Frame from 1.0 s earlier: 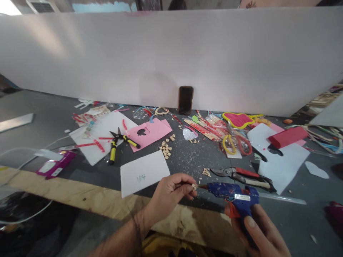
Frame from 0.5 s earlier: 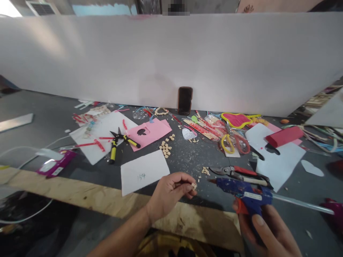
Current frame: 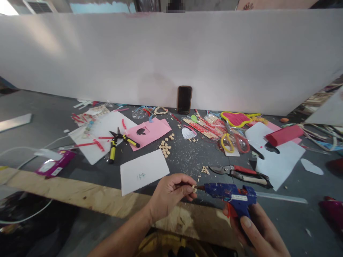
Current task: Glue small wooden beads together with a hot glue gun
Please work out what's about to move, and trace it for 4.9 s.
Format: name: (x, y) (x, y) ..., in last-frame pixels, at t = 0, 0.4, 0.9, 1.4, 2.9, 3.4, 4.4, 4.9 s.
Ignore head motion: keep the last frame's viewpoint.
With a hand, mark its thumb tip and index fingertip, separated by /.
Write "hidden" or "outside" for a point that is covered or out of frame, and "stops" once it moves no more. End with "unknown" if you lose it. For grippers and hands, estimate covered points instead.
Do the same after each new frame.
blue hot glue gun: (234, 196) (232, 196) (233, 196) (233, 196) (245, 170) stops
small cluster of wooden beads: (194, 189) (194, 191) (193, 191) (192, 190) hidden hidden (203, 200) (203, 205)
left hand: (194, 186)/(196, 185) (194, 188)/(195, 187) (193, 188)/(194, 188) (192, 187)/(194, 187) (204, 201)/(210, 201) (204, 202)/(211, 198) (201, 201)/(204, 190) (202, 203)/(204, 187)

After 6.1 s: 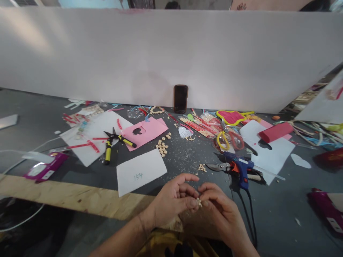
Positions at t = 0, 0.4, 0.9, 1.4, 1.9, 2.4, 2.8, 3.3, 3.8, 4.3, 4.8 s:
small cluster of wooden beads: (199, 203) (199, 200) (199, 201) (198, 199) (200, 198) (200, 198) (201, 200) (196, 192) (192, 189) (188, 184) (195, 193)
left hand: (201, 203)/(198, 181) (201, 204)/(197, 178) (201, 206)/(196, 178) (199, 201)/(197, 182) (198, 201)/(198, 179) (199, 200)/(198, 175) (202, 203)/(202, 181) (201, 199)/(200, 190) (196, 196)/(195, 187) (188, 182)/(190, 181) (198, 194)/(194, 179)
right hand: (204, 200)/(200, 203) (202, 205)/(197, 195) (202, 204)/(197, 198) (205, 198)/(203, 196) (205, 199)/(202, 200) (206, 198)/(202, 203) (211, 196)/(209, 190) (200, 195)/(195, 192) (203, 193)/(201, 195) (229, 192)/(223, 186) (200, 197)/(196, 192)

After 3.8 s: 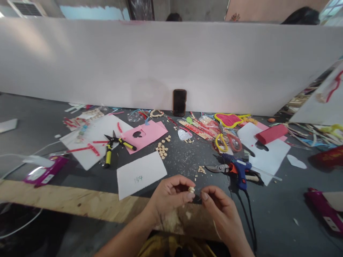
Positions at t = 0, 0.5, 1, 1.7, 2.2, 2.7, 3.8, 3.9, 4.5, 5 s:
small cluster of wooden beads: (192, 190) (187, 185) (195, 194) (195, 203) (194, 204) (197, 200) stops
left hand: (195, 196)/(195, 188) (188, 183)/(190, 182) (197, 194)/(193, 180) (199, 204)/(195, 184) (197, 204)/(195, 181) (199, 203)/(194, 178) (198, 203)/(193, 176) (197, 203)/(194, 176) (201, 204)/(193, 175) (200, 204)/(190, 177)
right hand: (202, 194)/(201, 196) (227, 193)/(222, 187) (200, 197)/(195, 193) (197, 204)/(195, 207) (197, 209)/(191, 194) (201, 202)/(195, 195) (199, 204)/(192, 192) (198, 206)/(192, 195) (200, 204)/(196, 197) (201, 203)/(195, 200)

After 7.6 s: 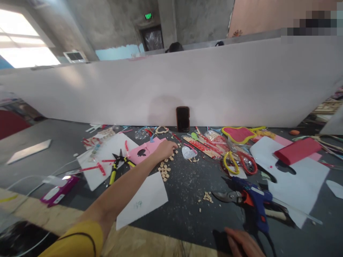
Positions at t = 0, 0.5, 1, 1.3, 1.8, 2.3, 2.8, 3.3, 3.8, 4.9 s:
small cluster of wooden beads: hidden hidden hidden hidden (204, 226) (202, 231) (202, 231) (202, 234) stops
left hand: (177, 149)/(177, 145) (176, 148)/(177, 146) (189, 167)/(190, 164) (204, 230)/(204, 191) (204, 232)/(201, 227) (204, 234)/(199, 237) (203, 236)/(202, 230) (201, 234)/(204, 235) (203, 245)/(200, 239) (204, 245)/(205, 238)

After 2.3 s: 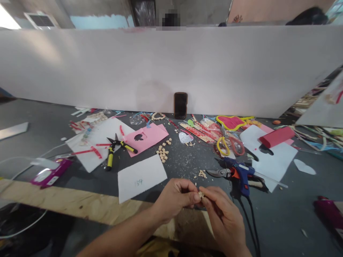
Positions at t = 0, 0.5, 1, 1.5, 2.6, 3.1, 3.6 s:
left hand: (203, 196)/(198, 200) (204, 197)/(201, 195) (201, 196)/(202, 199) (203, 203)/(200, 201) (204, 204)/(203, 200) (202, 205)/(199, 203) (201, 202)/(195, 187)

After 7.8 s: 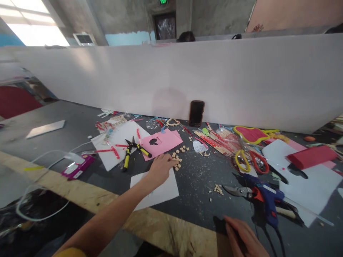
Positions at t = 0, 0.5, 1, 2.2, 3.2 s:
left hand: (167, 165)/(178, 163) (165, 162)/(176, 159) (169, 163)/(181, 161) (161, 161)/(171, 157) (161, 162)/(171, 158)

